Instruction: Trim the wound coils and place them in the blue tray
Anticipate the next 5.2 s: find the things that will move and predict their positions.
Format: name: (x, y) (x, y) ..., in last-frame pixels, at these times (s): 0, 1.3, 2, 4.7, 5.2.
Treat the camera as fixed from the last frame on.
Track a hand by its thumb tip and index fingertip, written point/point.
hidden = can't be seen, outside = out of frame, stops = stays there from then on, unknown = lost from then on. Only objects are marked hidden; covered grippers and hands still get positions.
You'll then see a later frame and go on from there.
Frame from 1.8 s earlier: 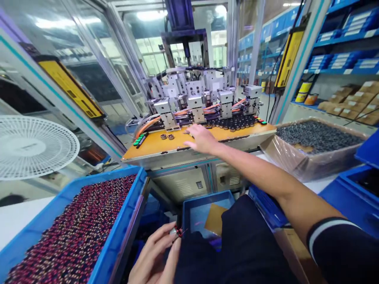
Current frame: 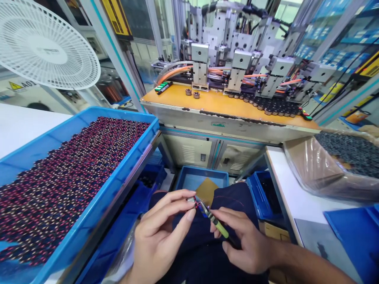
green and black cutting pliers: (217, 223) (227, 231) (223, 232) hidden hidden
left hand: (190, 212)/(196, 206) (188, 218)/(177, 209) (186, 220)/(178, 214) (3, 235)/outside outside
right hand: (226, 244)/(209, 212) (236, 268)/(217, 222) (232, 268)/(209, 243) unknown

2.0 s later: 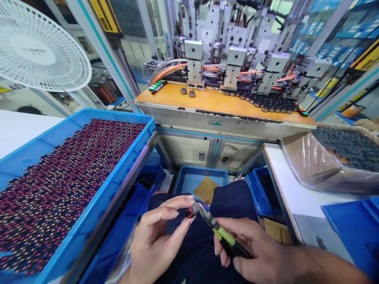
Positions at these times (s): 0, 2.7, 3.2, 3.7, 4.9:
green and black cutting pliers: (223, 233) hidden hidden (219, 99) (221, 99)
wire-wound stator coil: (184, 91) (184, 91) (184, 91) (184, 91) (144, 137)
left hand: (185, 221)/(176, 217) outside outside outside (154, 135)/(139, 128)

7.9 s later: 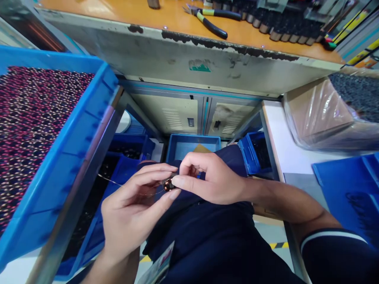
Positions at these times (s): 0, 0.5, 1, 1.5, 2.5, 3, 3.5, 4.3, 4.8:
wire-wound stator coil: (171, 184) (172, 192) (172, 200) (174, 200) (170, 208) (170, 213) (168, 228) (172, 208) (180, 192)
left hand: (177, 189)/(172, 176) (178, 199)/(174, 182) (178, 210)/(176, 193) (179, 213)/(175, 193) (178, 232)/(175, 199) (182, 244)/(180, 205) (160, 270)/(178, 211) (181, 239)/(178, 195) (180, 199)/(177, 185)
right hand: (167, 187)/(185, 181) (184, 183)/(195, 187) (187, 189)/(193, 184) (170, 179)/(182, 182) (185, 198)/(186, 204) (183, 205)/(185, 214) (188, 226)/(181, 215) (187, 206)/(186, 207) (198, 194)/(194, 198)

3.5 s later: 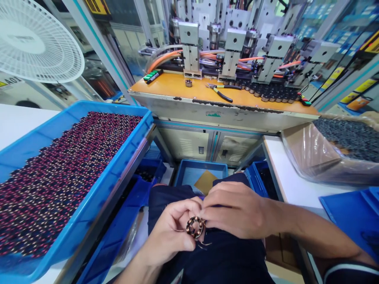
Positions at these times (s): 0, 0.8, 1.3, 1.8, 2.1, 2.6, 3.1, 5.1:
wire-wound stator coil: (195, 227) (198, 214) (202, 205) (200, 204) (199, 208) (200, 211) (203, 209) (203, 205)
left hand: (194, 250)/(200, 219) (204, 236)/(201, 206) (200, 212)/(200, 200) (197, 213)/(199, 200) (200, 218)/(192, 200) (191, 231)/(183, 196) (199, 219)/(207, 207) (193, 246)/(206, 197)
right hand: (209, 227)/(203, 220) (208, 212)/(207, 215) (214, 206)/(211, 209) (211, 204)/(209, 208) (210, 203)/(209, 208) (211, 206)/(207, 210) (214, 227)/(212, 219) unknown

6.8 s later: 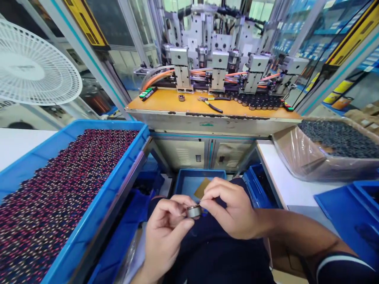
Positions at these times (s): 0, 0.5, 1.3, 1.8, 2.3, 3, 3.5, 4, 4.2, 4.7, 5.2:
green and black cutting pliers: (211, 103) (211, 103) (211, 103) (211, 103) (211, 103) (208, 100) (214, 166) (205, 221) (205, 219) stops
wire-wound stator coil: (194, 211) (194, 206) (200, 201) (199, 203) (195, 202) (144, 202) (161, 202) (174, 202) (172, 201) (172, 200) (175, 200)
left hand: (192, 218)/(181, 217) (194, 215)/(189, 207) (199, 211)/(199, 197) (195, 214)/(199, 203) (193, 215)/(199, 209) (142, 212)/(143, 205) (156, 212)/(159, 207) (172, 212)/(176, 205) (171, 212)/(174, 205) (171, 211)/(174, 204) (173, 211)/(176, 204)
right hand: (203, 200)/(205, 209) (197, 216)/(204, 210) (207, 207)/(203, 201) (205, 201)/(204, 206) (202, 197)/(204, 204) (204, 107)/(212, 105) (218, 176)/(206, 158) (217, 246)/(190, 212) (216, 244)/(190, 210) (214, 241)/(188, 218) (209, 240)/(205, 236)

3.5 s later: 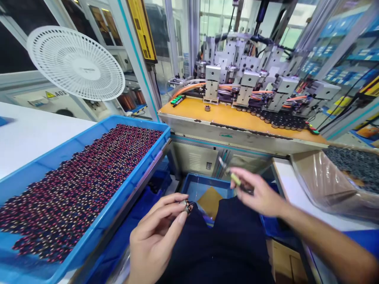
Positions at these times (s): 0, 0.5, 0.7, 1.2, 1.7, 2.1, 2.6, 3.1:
green and black cutting pliers: (235, 178) (226, 234) (226, 232) (224, 231) (224, 229) (231, 229) (232, 236) (230, 235)
wire-wound stator coil: (187, 206) (199, 208) (196, 207) (196, 206) (199, 206) (198, 211) (200, 214) (200, 217)
left hand: (182, 215)/(187, 210) (195, 218)/(202, 212) (193, 218)/(200, 211) (193, 217)/(199, 210) (195, 217)/(201, 210) (192, 223)/(189, 217) (192, 228)/(185, 219) (191, 230)/(186, 222)
right hand: (238, 190)/(228, 170) (235, 265)/(212, 222) (234, 262)/(213, 219) (231, 258)/(208, 228) (226, 256)/(223, 251) (235, 255)/(219, 225) (242, 268)/(230, 223) (237, 269)/(223, 222)

